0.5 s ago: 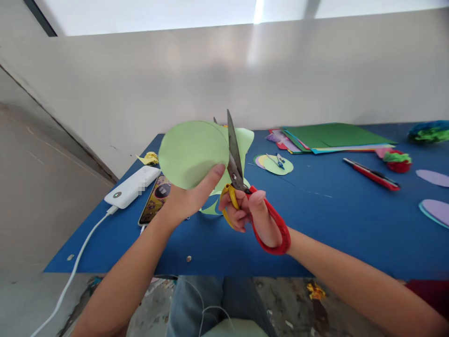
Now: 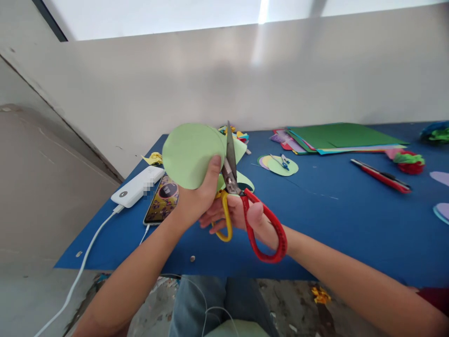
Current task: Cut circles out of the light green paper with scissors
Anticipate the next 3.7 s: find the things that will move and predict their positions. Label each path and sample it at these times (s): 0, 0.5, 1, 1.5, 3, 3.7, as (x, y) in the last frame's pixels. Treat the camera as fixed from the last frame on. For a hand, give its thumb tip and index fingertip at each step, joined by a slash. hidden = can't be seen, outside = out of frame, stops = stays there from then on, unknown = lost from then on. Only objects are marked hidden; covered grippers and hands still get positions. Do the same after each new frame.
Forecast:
scissors with red and yellow handles: (233, 186) (240, 184) stops
right hand: (256, 197)/(212, 218) (267, 183)/(220, 215) (264, 180)/(224, 212) (265, 179)/(227, 212) (260, 186)/(230, 213) (266, 193)/(213, 206)

